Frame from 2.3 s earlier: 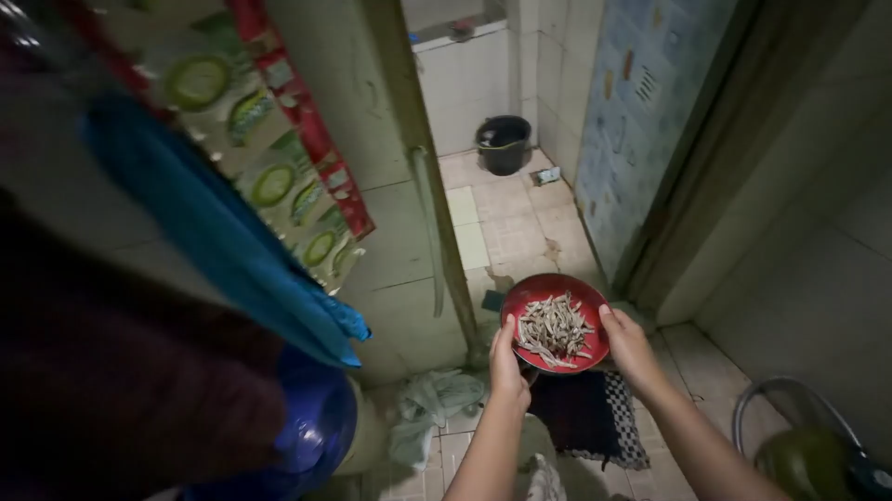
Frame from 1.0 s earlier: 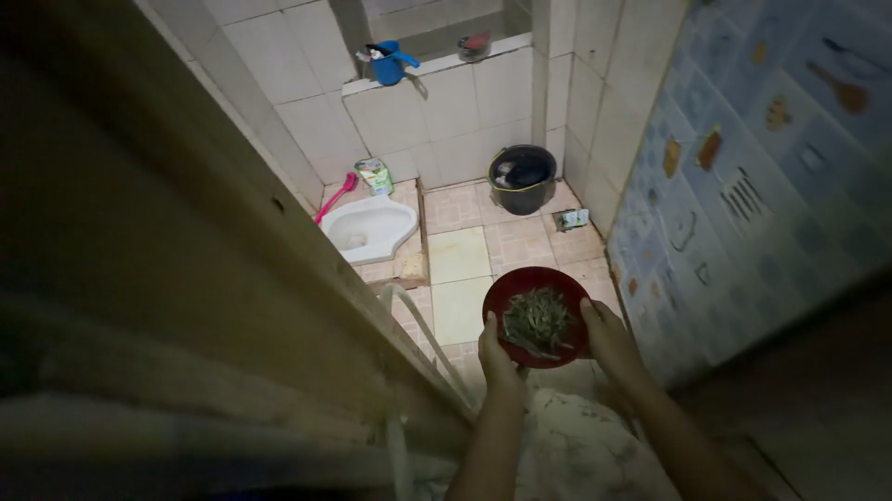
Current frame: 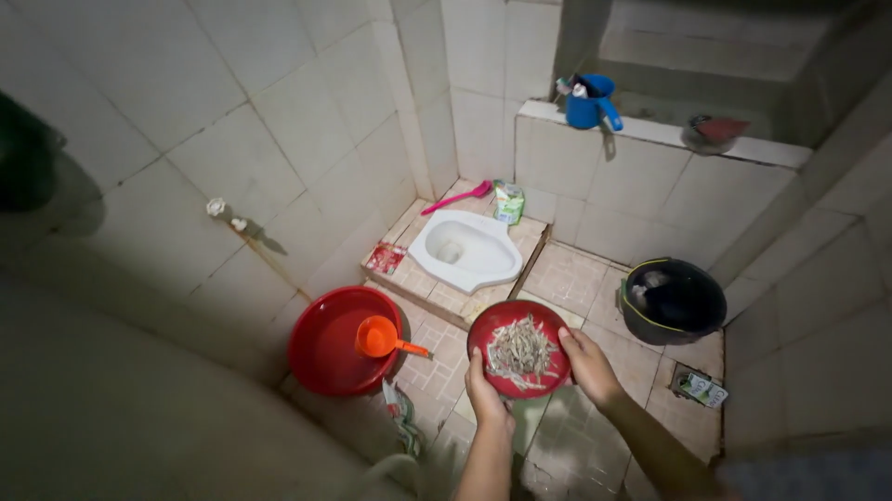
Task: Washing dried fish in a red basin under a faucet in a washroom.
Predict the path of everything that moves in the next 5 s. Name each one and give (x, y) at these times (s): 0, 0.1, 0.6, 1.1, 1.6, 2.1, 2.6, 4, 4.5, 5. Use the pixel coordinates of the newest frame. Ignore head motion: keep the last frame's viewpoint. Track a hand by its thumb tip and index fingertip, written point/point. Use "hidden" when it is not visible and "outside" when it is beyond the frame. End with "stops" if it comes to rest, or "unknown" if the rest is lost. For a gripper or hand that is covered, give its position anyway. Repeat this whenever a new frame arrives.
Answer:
small red plastic bowl: (520, 348) (518, 332) (486, 248) (433, 198) (384, 183) (352, 174) (338, 173) (321, 172) stops
pile of small dried fish: (520, 351) (520, 334) (486, 250) (433, 201) (385, 184) (355, 175) (339, 174) (321, 173) stops
white faucet knob: (216, 207) (216, 207) (216, 207) (216, 207) (216, 207) (216, 207) (216, 207) (278, 133) stops
left hand: (472, 350)/(486, 344) (474, 332)/(487, 334) (449, 254)/(462, 252) (402, 212)/(414, 211) (353, 196)/(362, 199) (326, 188)/(337, 187) (319, 190)/(329, 194) (309, 191)/(317, 194) stops
right hand: (564, 330)/(550, 336) (561, 313)/(547, 321) (520, 224)/(511, 234) (455, 173)/(448, 185) (399, 159)/(392, 157) (360, 147)/(352, 143) (333, 143)/(324, 138) (298, 121)/(274, 121) (294, 115)/(273, 99) (331, 161)/(319, 142)

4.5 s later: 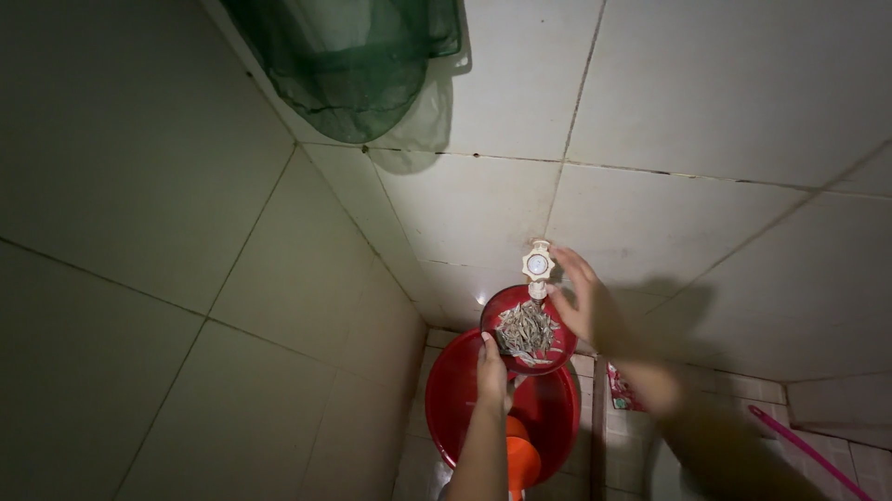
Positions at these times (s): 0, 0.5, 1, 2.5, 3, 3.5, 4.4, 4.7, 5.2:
left hand: (482, 333)/(495, 334) (480, 331)/(494, 330) (492, 328)/(491, 326) (512, 351)/(499, 334) stops
right hand: (550, 287)/(554, 250) (552, 337)/(580, 305) (555, 338)/(563, 314) (558, 336)/(563, 316) (558, 336)/(562, 314) (559, 340)/(563, 320) stops

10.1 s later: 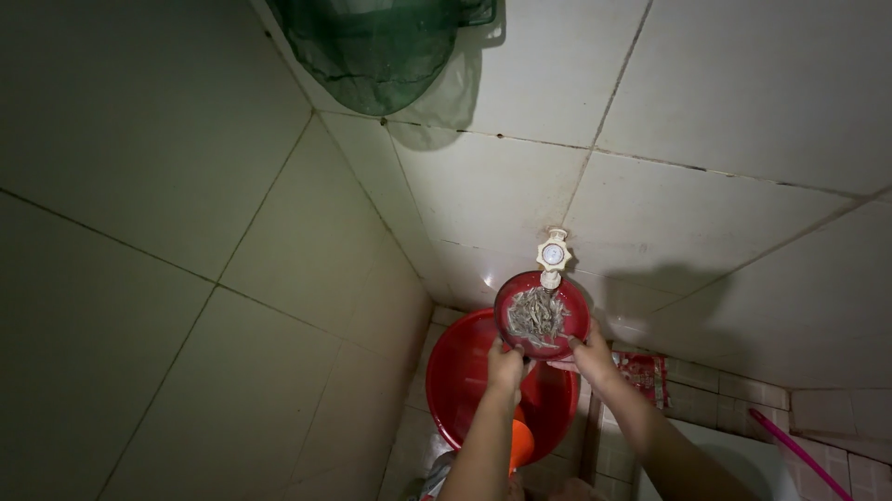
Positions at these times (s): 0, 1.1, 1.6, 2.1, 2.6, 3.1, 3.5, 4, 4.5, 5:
small red plastic bowl: (542, 315) (561, 325) (577, 317) (578, 309) (575, 306) (575, 306) (570, 304) (579, 304) stops
pile of small dried fish: (538, 316) (556, 322) (570, 316) (568, 305) (563, 305) (561, 304) (557, 309) (562, 309) (567, 308) (561, 315)
left hand: (519, 347)/(510, 328) (525, 326)/(527, 322) (538, 314)/(541, 314) (541, 301)/(541, 304) (537, 297)/(537, 300) (537, 295)/(540, 299) (532, 297)/(533, 298) (542, 295)/(545, 301) stops
right hand: (570, 336)/(576, 315) (592, 352)/(599, 325) (614, 327)/(631, 289) (589, 327)/(577, 306) (589, 332)/(568, 319) (571, 320)/(572, 300) (576, 331)/(564, 316) (571, 339)/(562, 289) (563, 307)/(567, 288) (568, 333)/(554, 295)

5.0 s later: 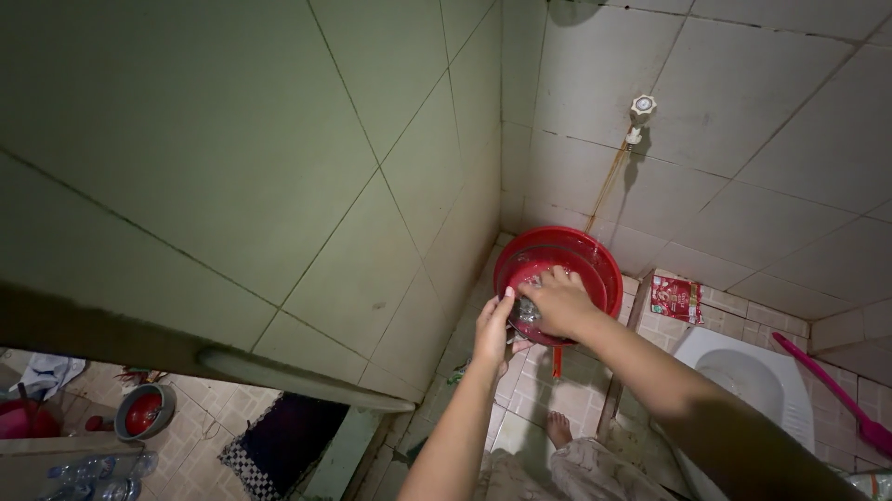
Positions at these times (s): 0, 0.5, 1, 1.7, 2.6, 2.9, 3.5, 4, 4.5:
small red plastic bowl: (544, 296) (544, 300) (549, 298) (552, 303) (547, 305) (552, 304) (558, 307) stops
pile of small dried fish: (528, 309) (542, 316) (536, 303) (537, 308) (541, 317) (534, 312) (547, 321) (538, 319) (541, 317)
right hand: (537, 326)/(521, 289) (543, 298)/(539, 288) (561, 322)/(545, 288) (539, 324)/(535, 283) (541, 304)/(535, 289) (536, 335)/(524, 285) (539, 312)/(536, 297) (564, 340)/(533, 296) (557, 321)/(545, 296)

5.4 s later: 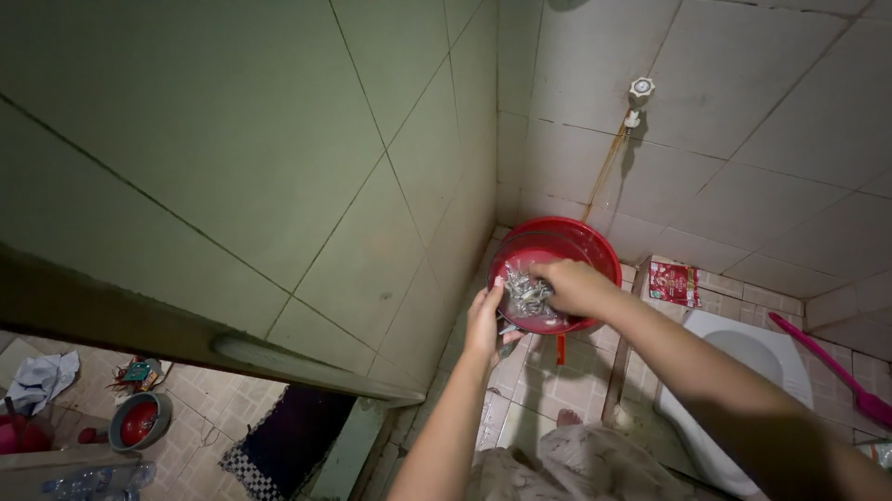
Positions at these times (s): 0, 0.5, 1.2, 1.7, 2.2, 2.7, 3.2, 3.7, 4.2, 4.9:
small red plastic bowl: (538, 287) (538, 294) (542, 292) (530, 283) (526, 279) (514, 281) (507, 281) (498, 280) (504, 281) (517, 277)
pile of small dried fish: (527, 292) (521, 297) (542, 309) (524, 296) (517, 288) (503, 290) (494, 283) (485, 277) (489, 280) (508, 271)
left hand: (498, 279)/(505, 282) (498, 287)/(506, 290) (500, 289)/(506, 292) (489, 284)/(493, 287) (486, 282)/(491, 283) (474, 288)/(480, 286) (467, 291)/(470, 283) (455, 285)/(457, 276) (457, 287)/(462, 277) (479, 288)/(465, 277)
right hand: (551, 297)/(527, 275) (523, 306)/(508, 274) (543, 299)/(532, 287) (551, 306)/(515, 283) (531, 282)/(501, 260) (528, 285)/(499, 275) (549, 264)/(528, 252) (534, 263)/(529, 217) (541, 262)/(526, 244) (550, 261)/(545, 241)

